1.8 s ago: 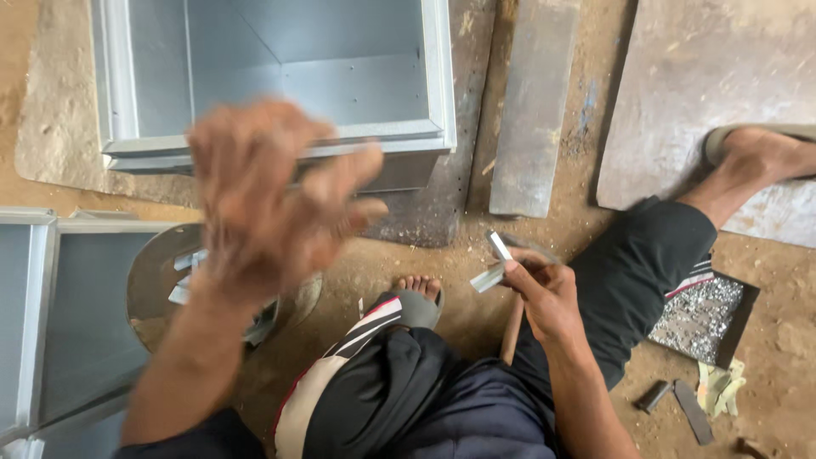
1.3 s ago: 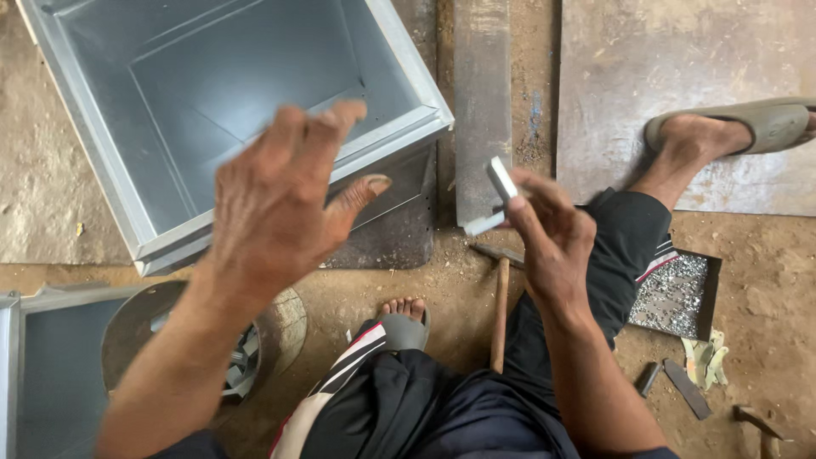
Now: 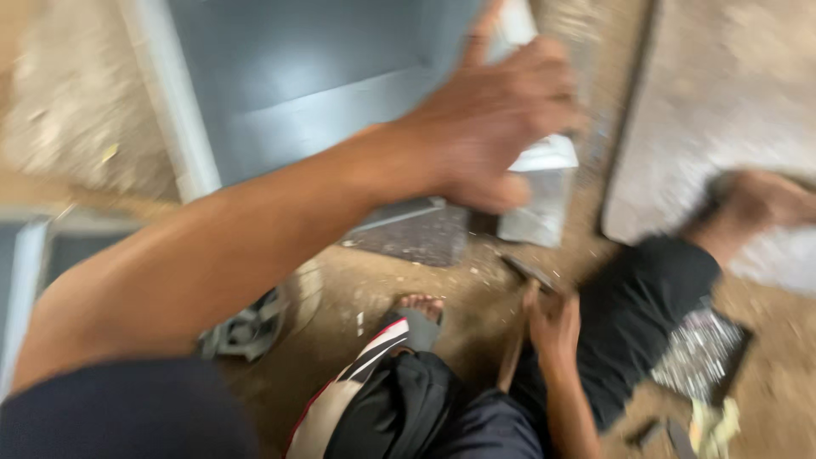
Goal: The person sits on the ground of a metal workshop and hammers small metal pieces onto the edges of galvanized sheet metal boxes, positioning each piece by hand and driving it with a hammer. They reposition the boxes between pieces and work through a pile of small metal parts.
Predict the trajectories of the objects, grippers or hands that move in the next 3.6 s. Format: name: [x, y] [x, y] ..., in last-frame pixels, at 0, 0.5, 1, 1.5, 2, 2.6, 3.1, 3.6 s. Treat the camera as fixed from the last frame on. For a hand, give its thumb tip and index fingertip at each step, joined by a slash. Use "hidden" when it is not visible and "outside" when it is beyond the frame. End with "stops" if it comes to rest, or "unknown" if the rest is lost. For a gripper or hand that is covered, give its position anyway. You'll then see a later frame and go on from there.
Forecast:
galvanized sheet metal box: [338, 89] [392, 73] [332, 91] [315, 86] [313, 78] [371, 43] [361, 47] [370, 75]
wooden-handled hammer: [523, 312] [569, 279] [540, 234] [537, 196] [543, 187] [556, 184] [525, 263] [519, 324]
small L-shaped metal corner piece: [551, 156] [565, 127] [559, 152] [543, 123] [546, 114] [559, 93] hidden hidden
left hand: [494, 187]/[556, 129] [528, 152]/[582, 101] [502, 169]/[633, 66] [505, 145]/[605, 62] [514, 132]/[631, 27] [512, 107]/outside [484, 132]/[529, 48] [494, 134]/[548, 46]
right hand: [531, 288]/[548, 290] [545, 275]/[534, 289] [539, 253]/[503, 257] [530, 217]/[499, 233] [539, 209]/[504, 234] [561, 195]/[524, 219] [520, 289]/[513, 307] [541, 242]/[541, 230]

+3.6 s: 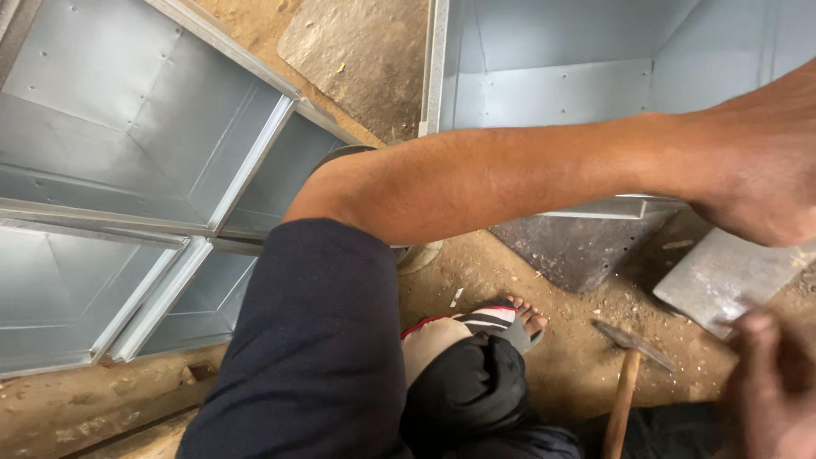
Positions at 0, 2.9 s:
galvanized sheet metal box: [612, 77] outside
left hand: [729, 188]/outside outside
right hand: [719, 332]/[727, 319] [770, 385]/outside

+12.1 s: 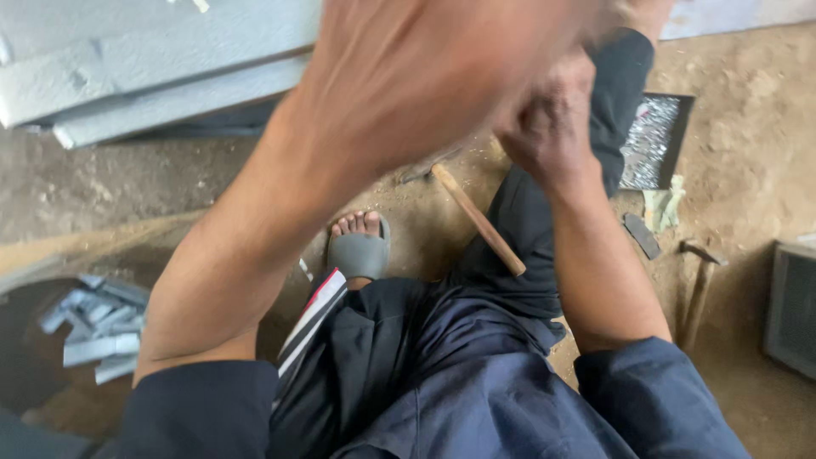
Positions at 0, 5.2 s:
galvanized sheet metal box: [166, 64] [600, 44]
left hand: [515, 96]/outside [535, 33]/[521, 39]
right hand: [497, 75]/[495, 64] [466, 90]/[475, 89]

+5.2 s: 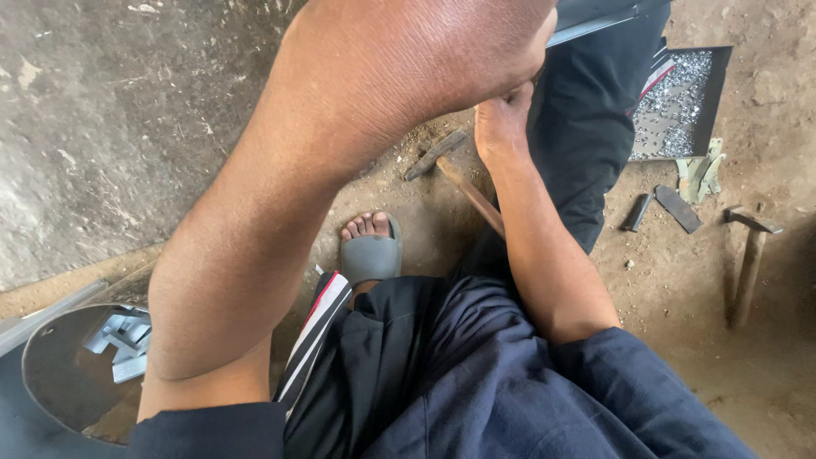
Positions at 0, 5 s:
wooden-handled hammer: [462, 185] [508, 128]
right hand: [470, 75]/[479, 71] [504, 151]/[504, 174]

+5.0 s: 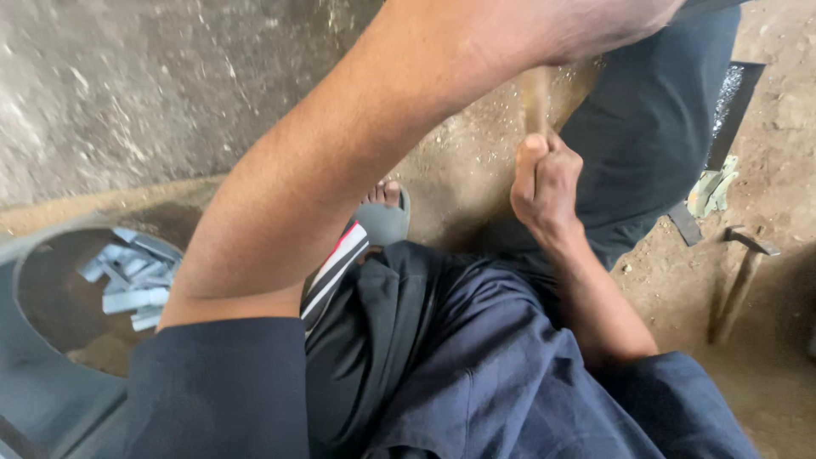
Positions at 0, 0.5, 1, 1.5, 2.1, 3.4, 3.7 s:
wooden-handled hammer: [537, 112] [528, 99] [487, 159] [466, 146] stops
right hand: [530, 134]/[525, 158] [530, 124]/[526, 158] [504, 117]/[534, 91] [545, 40]/[549, 27] outside [534, 148]/[518, 151] [683, 222]/[667, 217]

